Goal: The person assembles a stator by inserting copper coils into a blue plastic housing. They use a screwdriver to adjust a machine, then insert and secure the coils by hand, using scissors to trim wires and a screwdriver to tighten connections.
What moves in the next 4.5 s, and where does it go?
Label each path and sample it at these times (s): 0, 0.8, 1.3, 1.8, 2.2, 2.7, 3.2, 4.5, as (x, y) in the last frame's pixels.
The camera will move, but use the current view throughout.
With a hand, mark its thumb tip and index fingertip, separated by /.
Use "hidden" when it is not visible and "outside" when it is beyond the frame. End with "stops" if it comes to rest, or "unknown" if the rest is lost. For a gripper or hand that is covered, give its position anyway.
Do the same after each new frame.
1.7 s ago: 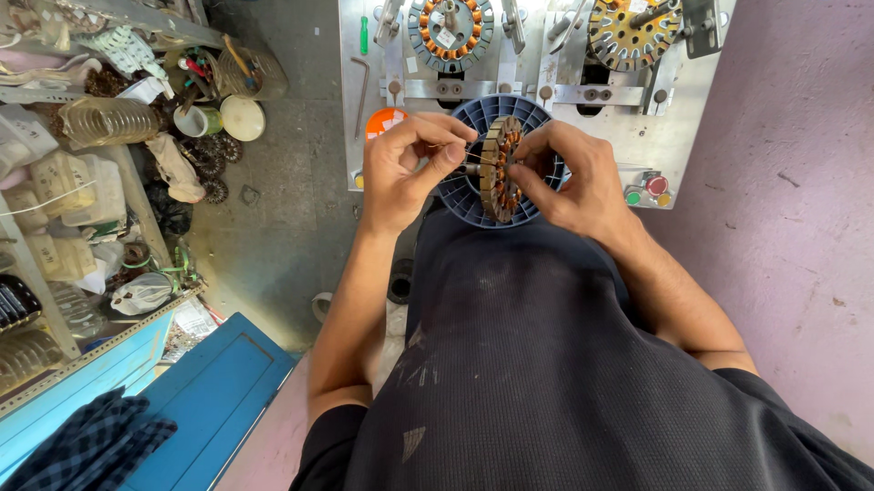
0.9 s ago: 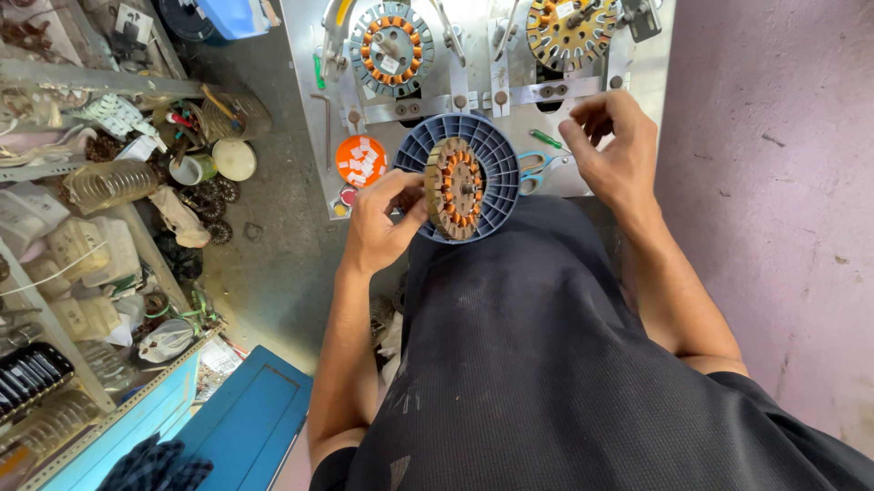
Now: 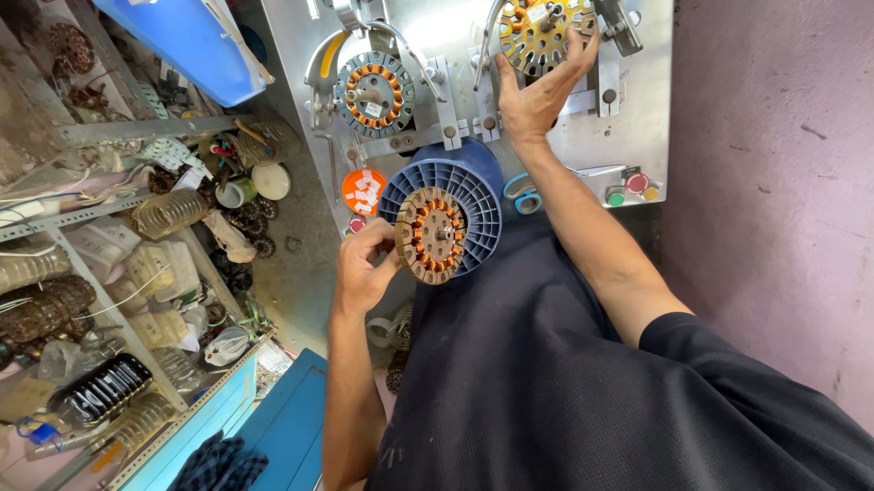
copper-wound stator with shaft: (432, 235) (450, 229) (457, 221) (396, 252) (339, 290) (339, 290) (339, 290) (429, 270)
blue-handled scissors: (535, 190) (535, 190) (535, 190) (535, 190) (521, 200) (524, 266) (530, 344) (516, 367)
left hand: (407, 249)/(406, 243) (404, 249)/(403, 244) (399, 250)/(401, 244) (368, 233)/(368, 234) (335, 221)/(338, 221) (425, 282)/(422, 269) (502, 305)/(529, 272) (443, 254)/(444, 237)
right hand: (496, 57)/(571, 34) (490, 31)/(575, 15) (495, 42)/(575, 14) (525, 183)/(533, 156) (519, 209)/(523, 182) (540, 280)/(589, 264) (604, 380)/(654, 382) (511, 421)/(510, 385)

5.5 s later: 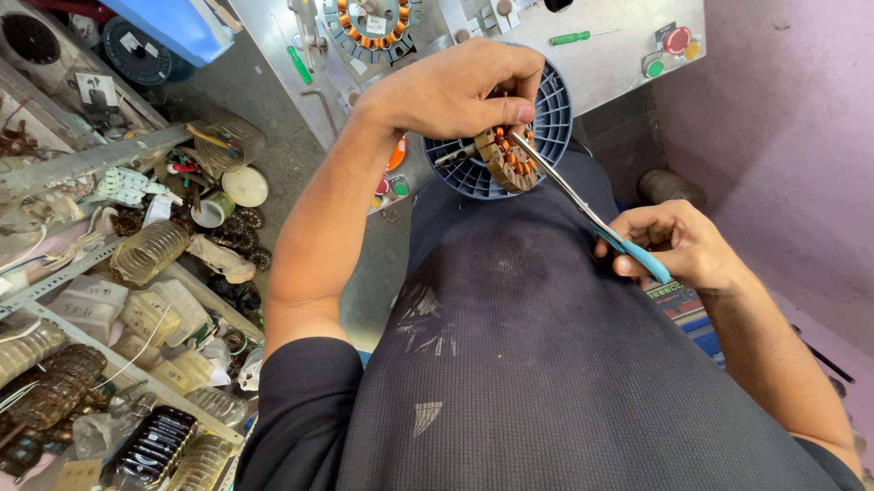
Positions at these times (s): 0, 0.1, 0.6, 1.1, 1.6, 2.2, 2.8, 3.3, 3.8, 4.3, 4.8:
copper-wound stator with shaft: (508, 154) (508, 153) (509, 152) (509, 155) (506, 154) (487, 153) (503, 170) (490, 152) (497, 158) (501, 157) (504, 144)
blue-handled scissors: (598, 225) (598, 224) (586, 207) (585, 206) (583, 200) (574, 100) hidden hidden hidden (596, 132) (596, 132)
left hand: (531, 115)/(517, 105) (530, 112)/(516, 106) (533, 104)/(514, 95) (536, 102)/(519, 100) (531, 101)/(515, 99) (496, 85)/(492, 90) (529, 63)/(527, 43) (547, 64)/(538, 54) (544, 79)/(535, 76) (539, 91)/(525, 93) (540, 117)/(532, 106)
right hand: (617, 268)/(606, 255) (614, 267)/(605, 254) (614, 255)/(601, 242) (608, 255)/(598, 240) (605, 255)/(599, 237) (586, 119)/(594, 102) (545, 105)/(567, 31) (551, 65)/(570, 53) (573, 49)/(584, 51) (554, 99)/(566, 94) (581, 103)/(559, 100)

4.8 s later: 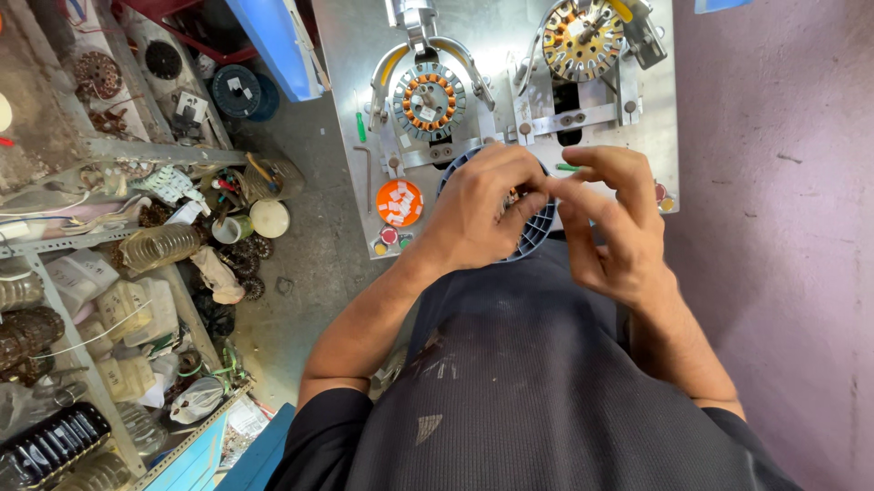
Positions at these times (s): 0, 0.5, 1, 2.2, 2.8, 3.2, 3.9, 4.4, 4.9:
copper-wound stator with shaft: (511, 207) (514, 211) (515, 214) (508, 220) (508, 214) (504, 217) (509, 214) (512, 212) (502, 226)
left hand: (542, 202)/(538, 191) (537, 219)/(530, 207) (536, 230)/(528, 219) (531, 185)/(520, 186) (525, 210)/(515, 204) (525, 212)/(516, 212) (542, 205)/(547, 185) (550, 205)/(549, 195) (541, 222)/(542, 214)
right hand: (574, 197)/(556, 185) (562, 190)/(549, 180) (554, 206)/(548, 195) (549, 191)/(553, 183) (550, 202)/(549, 195) (548, 202)/(552, 191) (540, 216)/(545, 206) (566, 185)/(568, 185) (557, 219)/(559, 202)

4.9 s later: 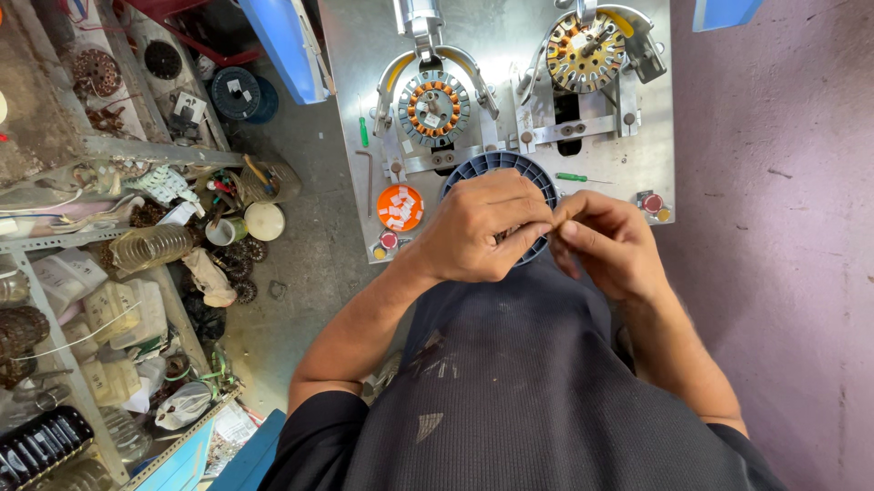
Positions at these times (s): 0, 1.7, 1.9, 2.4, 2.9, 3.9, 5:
copper-wound stator with shaft: (505, 232) (503, 207) (503, 212) (503, 219) (502, 222) (500, 217) (500, 212)
yellow partly wound stator: (586, 52) (586, 52) (586, 52) (586, 52) (597, 74) (586, 54) (585, 49)
left hand: (544, 229)/(546, 220) (480, 220)/(478, 203) (475, 228)/(475, 216) (477, 234)/(471, 224) (477, 237)/(464, 227) (473, 232)/(467, 221) (476, 220)/(476, 199)

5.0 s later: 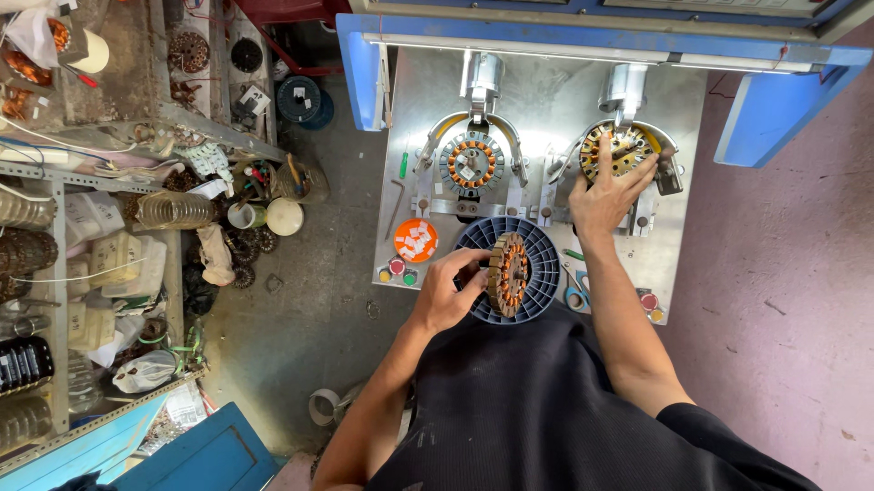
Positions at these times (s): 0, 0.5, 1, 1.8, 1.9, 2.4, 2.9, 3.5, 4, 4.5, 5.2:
green-handled screwdriver: (575, 255) (575, 255) (575, 255) (575, 255) (575, 255) (575, 255) (588, 261) (636, 273) (525, 315) (514, 324) (521, 302)
left hand: (485, 276)/(490, 257) (466, 279)/(466, 276) (447, 286)/(447, 286) (488, 269)/(489, 264) (483, 272)/(482, 271) (479, 302)/(469, 256) (527, 336)/(504, 235) (512, 323)/(514, 243) (484, 290)/(501, 253) (494, 291)/(505, 265) (490, 283)/(504, 262)
right hand: (580, 175)/(601, 137) (593, 232)/(612, 205) (489, 320)/(523, 269) (494, 320)/(525, 266) (487, 316)/(516, 264) (598, 255)/(604, 244) (594, 266)/(592, 258) (615, 273)/(680, 261) (514, 306)/(546, 312) (508, 313)/(525, 341) (512, 289)/(540, 290)

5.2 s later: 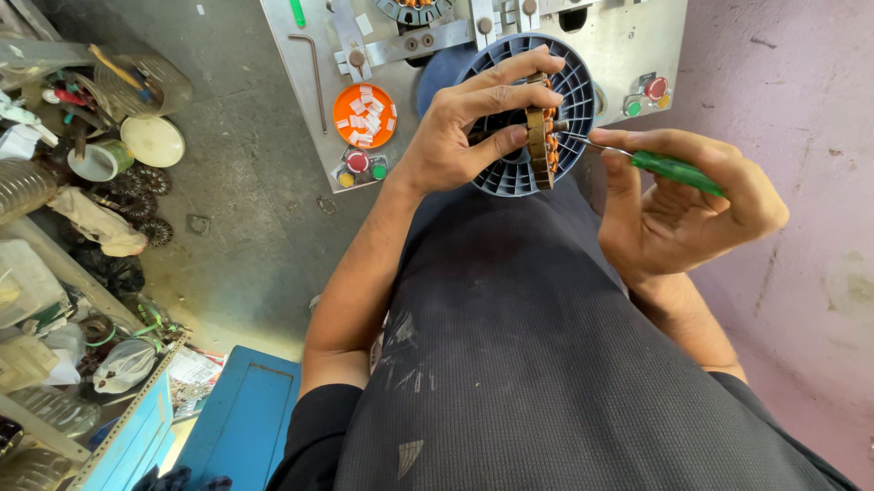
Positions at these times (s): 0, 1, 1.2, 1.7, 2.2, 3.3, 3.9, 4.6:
copper-wound stator with shaft: (542, 130) (539, 122) (538, 124) (542, 125) (551, 105) (551, 105) (551, 105) (540, 134)
green-handled screwdriver: (658, 165) (634, 100) (629, 81) (596, 131) (715, 94) (704, 138) (656, 162) (610, 164)
small white insulation piece: hidden hidden hidden hidden (364, 104) (637, 149) (618, 167) (559, 140)
left hand: (533, 139)/(554, 100) (531, 138)/(549, 98) (531, 135)/(549, 99) (527, 135)/(533, 81) (371, 124)/(364, 107) (632, 161)/(635, 136) (610, 170)/(613, 162) (526, 150)/(553, 99)
right hand: (607, 144)/(696, 136) (589, 110)/(665, 67) (590, 101)/(649, 41) (588, 130)/(628, 110) (680, 105)/(765, 53) (640, 152)/(655, 133) (619, 155)/(633, 152) (565, 142)/(576, 134)

